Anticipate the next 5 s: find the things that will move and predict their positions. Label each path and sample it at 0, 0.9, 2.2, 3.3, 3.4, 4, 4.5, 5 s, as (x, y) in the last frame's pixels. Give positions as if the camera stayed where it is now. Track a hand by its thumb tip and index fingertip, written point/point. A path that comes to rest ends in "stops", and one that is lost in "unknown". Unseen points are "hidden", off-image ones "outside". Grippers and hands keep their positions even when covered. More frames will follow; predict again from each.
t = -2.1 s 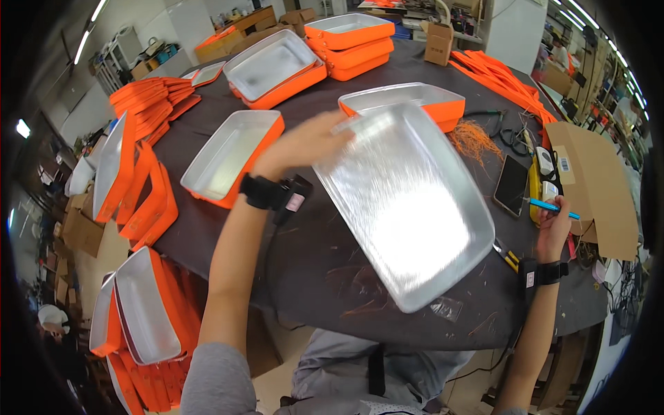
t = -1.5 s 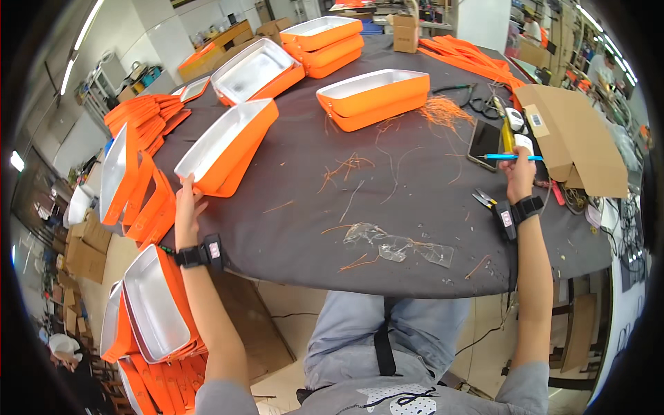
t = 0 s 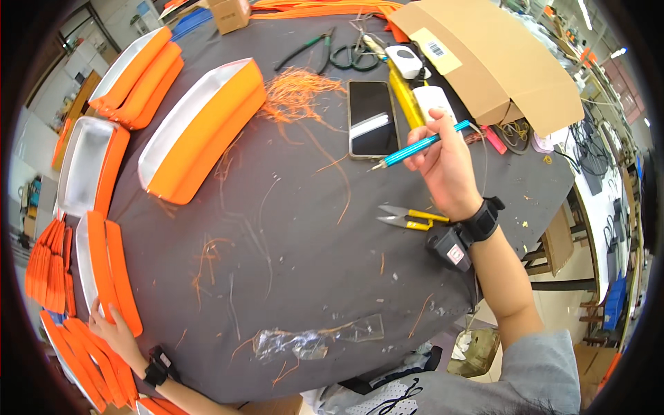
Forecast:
orange fabric tray with silver lining: (95, 270) (100, 284) stops
blue pen-shaped tool: (420, 145) (432, 134) (427, 156) (425, 172) (433, 173) (422, 173) (417, 174) (423, 174)
left hand: (107, 306)/(95, 299) (119, 304)/(104, 295) outside outside/(203, 414) outside/(202, 414) outside outside outside
right hand: (433, 123)/(428, 114) (439, 115)/(432, 101) (433, 127)/(423, 113) (428, 141)/(418, 137) (430, 140)/(421, 137) (423, 141)/(414, 136) (425, 140)/(416, 137) unknown

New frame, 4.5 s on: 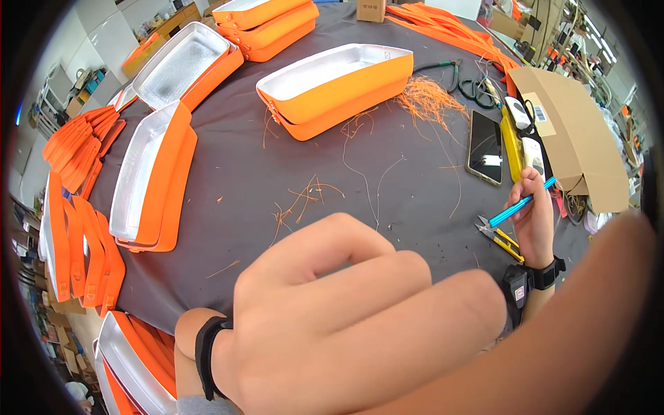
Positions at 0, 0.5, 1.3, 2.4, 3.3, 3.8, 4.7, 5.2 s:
blue pen-shaped tool: (520, 204) (524, 206) (530, 210) (527, 205) (533, 203) (533, 202) (540, 200) (537, 198)
left hand: (494, 400)/(492, 345) (501, 395)/(499, 349) (507, 395)/(503, 359) (395, 365)/(376, 337) (382, 403)/(376, 381) (359, 404)/(352, 383) (346, 407)/(340, 389) outside/(353, 399)

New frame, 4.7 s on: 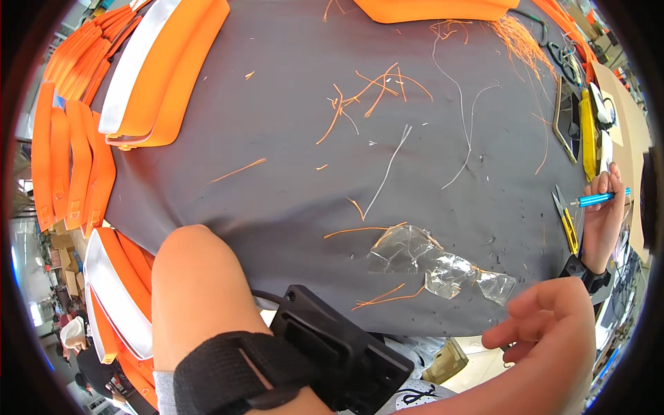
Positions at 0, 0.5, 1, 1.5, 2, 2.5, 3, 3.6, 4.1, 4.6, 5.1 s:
left hand: outside/(419, 401) outside/(435, 414) outside (419, 412)/(420, 395) outside/(422, 398) outside/(401, 403) outside/(418, 408) outside/(439, 400) (495, 409)/(497, 390) unknown
right hand: (614, 177)/(606, 160) (615, 174)/(607, 159) (616, 178)/(609, 163) (618, 175)/(609, 161) (618, 177)/(610, 164) (615, 172)/(608, 156) (615, 174)/(607, 158) (620, 178)/(613, 160) (620, 185)/(615, 171) stops

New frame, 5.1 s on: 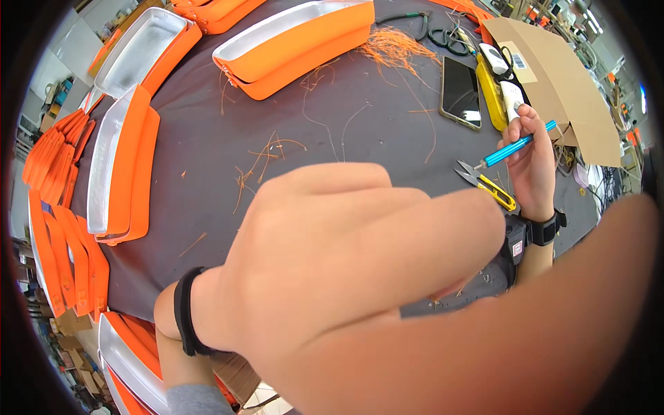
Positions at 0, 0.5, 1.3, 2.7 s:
left hand: (514, 345)/(499, 318) (513, 336)/(496, 308) (347, 305)/(308, 296) (367, 330)/(231, 282)

